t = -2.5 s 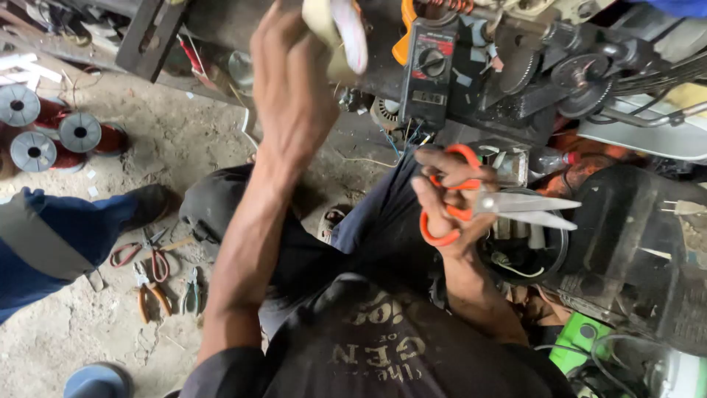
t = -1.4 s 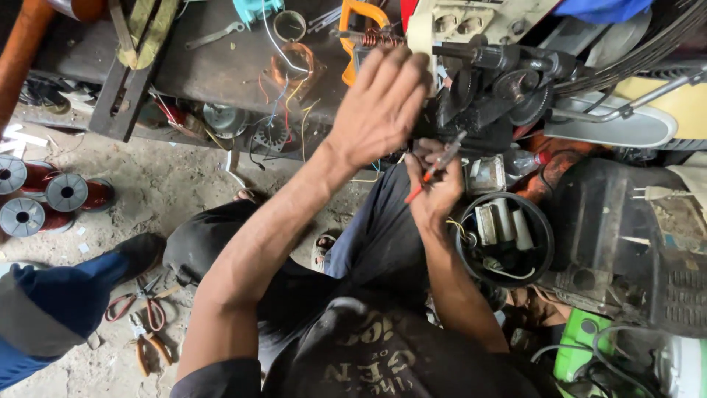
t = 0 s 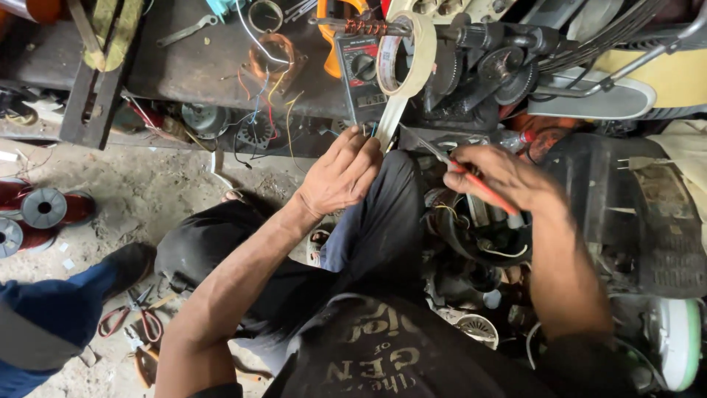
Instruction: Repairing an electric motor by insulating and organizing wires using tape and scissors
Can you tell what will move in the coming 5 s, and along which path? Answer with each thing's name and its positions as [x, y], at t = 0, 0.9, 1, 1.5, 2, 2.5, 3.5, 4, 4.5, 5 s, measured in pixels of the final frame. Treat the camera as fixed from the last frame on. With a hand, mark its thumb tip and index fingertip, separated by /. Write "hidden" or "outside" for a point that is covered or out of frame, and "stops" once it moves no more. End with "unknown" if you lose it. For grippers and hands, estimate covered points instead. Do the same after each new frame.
orange-handled scissors: [455, 166] [390, 231] stops
short piece of masking tape: [389, 122] [372, 179] [367, 187] [288, 136] [294, 62] [292, 49] [304, 65] [300, 71] [307, 73] [304, 79]
white lead wire: [256, 42] [256, 42] [256, 42] [256, 42] [246, 38] [238, 35] [238, 26] [238, 25] [239, 25] [245, 26]
left hand: [377, 161]/[380, 150] [357, 173]/[358, 171] [359, 182]/[358, 176] [295, 135]/[293, 129] [266, 62]/[269, 52] [284, 85]/[287, 73] [295, 78]/[292, 65] [294, 74]/[290, 67] [290, 63]/[293, 63] [296, 71]/[295, 65]
right hand: [451, 174]/[462, 179] [402, 232]/[399, 222] [403, 204]/[402, 191] [340, 128]/[338, 124] [300, 72]/[301, 69] [300, 61]/[304, 65] [311, 77]/[310, 69] [304, 73]/[299, 56] [307, 67]/[304, 64] [305, 64]/[296, 66]

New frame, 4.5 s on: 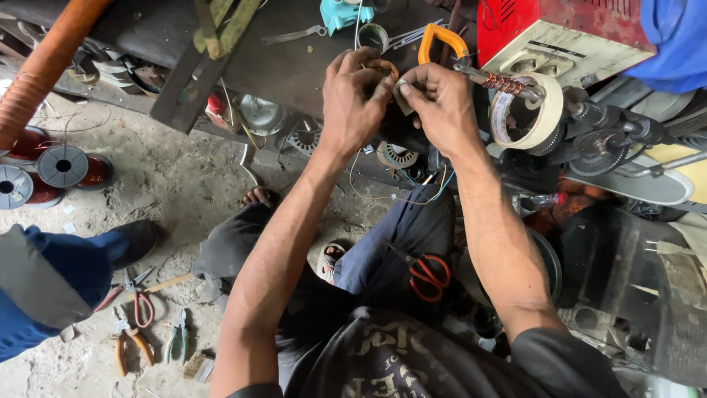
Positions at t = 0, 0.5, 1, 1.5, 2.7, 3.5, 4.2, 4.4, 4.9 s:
short piece of masking tape: [402, 96] [401, 102] [402, 105] [403, 103] [402, 94] [399, 90] [394, 81] [396, 84] [399, 92]
left hand: [391, 82]/[388, 82] [388, 90]/[386, 83] [388, 91]/[392, 81] [389, 114]/[390, 75] [386, 91]/[390, 74] [390, 99]/[389, 93] stops
right hand: [404, 91]/[403, 87] [408, 89]/[397, 87] [408, 104]/[395, 93] [406, 103]/[401, 92] [401, 102]/[402, 91] [398, 97]/[411, 86] [402, 97]/[395, 85] stops

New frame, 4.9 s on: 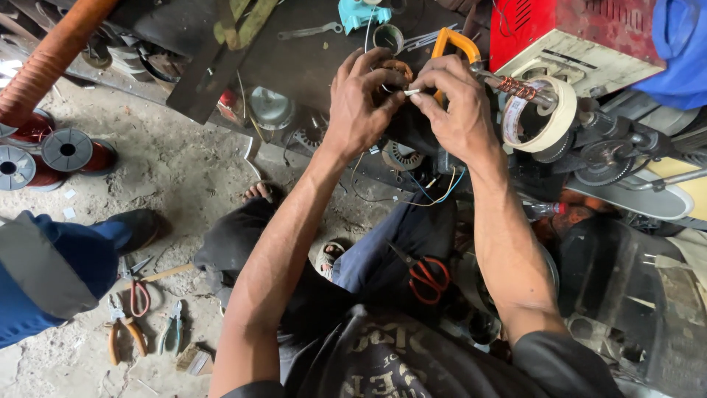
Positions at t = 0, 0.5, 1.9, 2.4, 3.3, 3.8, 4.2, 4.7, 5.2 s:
masking tape roll: [540, 114] [540, 114] [540, 114] [540, 114] [540, 114] [543, 121] [530, 131] [544, 124] [544, 124]
orange-handled scissors: [414, 265] [414, 265] [414, 265] [414, 265] [413, 266] [420, 270] [511, 247] [536, 223] [405, 288]
short piece of masking tape: hidden hidden hidden hidden hidden hidden [491, 184] [467, 212] [423, 178]
white lead wire: [367, 38] [365, 39] [364, 39] [362, 39] [380, 67] stops
left hand: [401, 100]/[405, 82] [401, 99]/[400, 93] [402, 99]/[404, 86] [401, 96]/[404, 81] [488, 171]/[480, 155] [516, 155]/[514, 164] [480, 202]/[476, 207] [454, 224]/[449, 228] [416, 184]/[417, 194]
right hand: [416, 98]/[416, 91] [434, 86]/[422, 67] [408, 95]/[417, 94] [416, 103]/[419, 77] [411, 285]/[423, 282] [414, 286]/[424, 285] [519, 244]/[516, 250] [531, 250]/[556, 245] [439, 237]/[436, 227]

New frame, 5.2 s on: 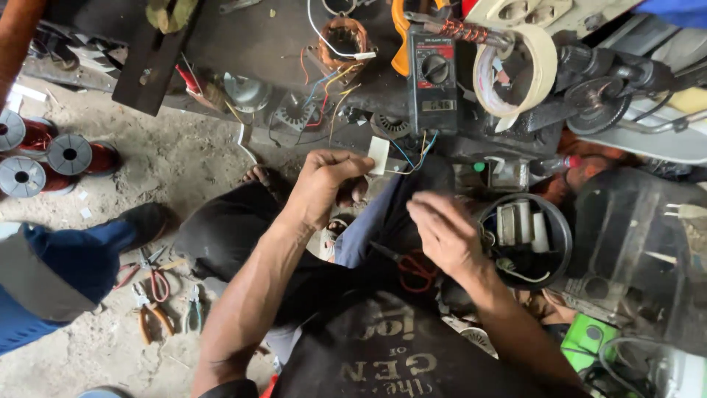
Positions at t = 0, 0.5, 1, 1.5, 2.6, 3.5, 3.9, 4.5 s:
short piece of masking tape: [378, 155] [387, 115] [366, 82] [350, 69] [346, 72] [347, 78] stops
white lead wire: [320, 35] [320, 35] [320, 35] [306, 50] [306, 43] stops
left hand: [370, 162]/[374, 172] [314, 86]/[317, 76] [321, 98]/[322, 85] [328, 89]/[324, 81] [333, 78]/[329, 75] [335, 81]/[334, 76] [337, 80]/[334, 76] [334, 97]/[339, 71]
right hand: [411, 215]/[405, 205] [401, 117]/[394, 109] [368, 87]/[365, 71] [355, 71]/[359, 65] [349, 74]/[343, 65] [350, 84]/[345, 71] [344, 64]/[340, 69] [345, 71]/[344, 68]

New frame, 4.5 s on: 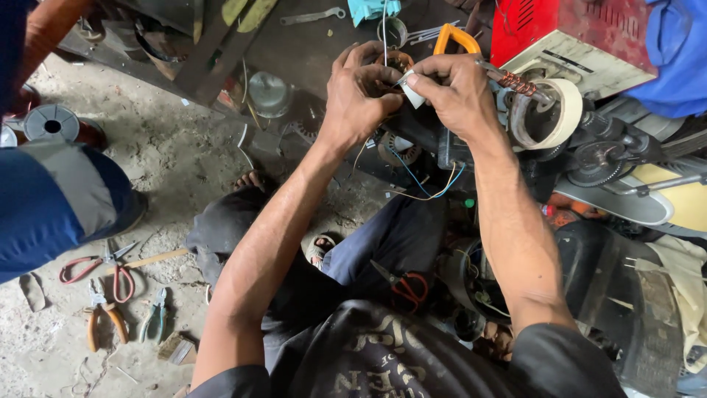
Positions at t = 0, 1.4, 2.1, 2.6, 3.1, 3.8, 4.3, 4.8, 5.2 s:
white lead wire: [386, 51] [384, 51] [383, 51] [385, 51] [389, 56] [382, 35] [387, 44] [386, 52] [390, 52]
left hand: [395, 103]/[403, 81] [396, 100]/[395, 90] [401, 96]/[396, 85] [395, 93]/[400, 80] [401, 92]/[414, 77] [407, 95]/[411, 74] [426, 121]/[408, 111] [400, 77]/[399, 77] [398, 83]/[395, 84]

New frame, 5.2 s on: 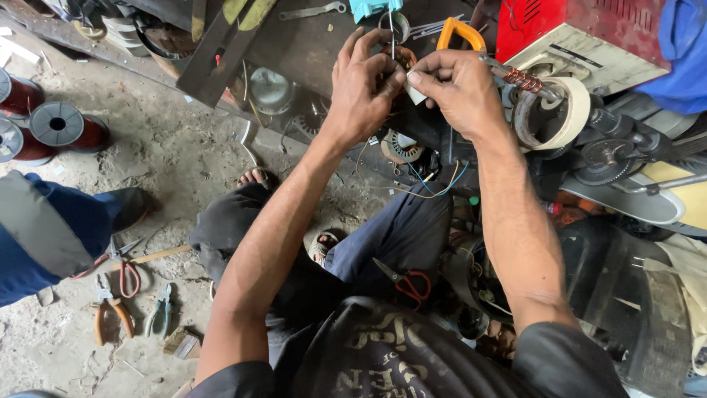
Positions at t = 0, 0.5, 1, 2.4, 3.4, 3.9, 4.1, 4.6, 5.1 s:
short piece of masking tape: [415, 91] [411, 90] [411, 84] [406, 80] [410, 80] [413, 78] [411, 77] [409, 80] [411, 86]

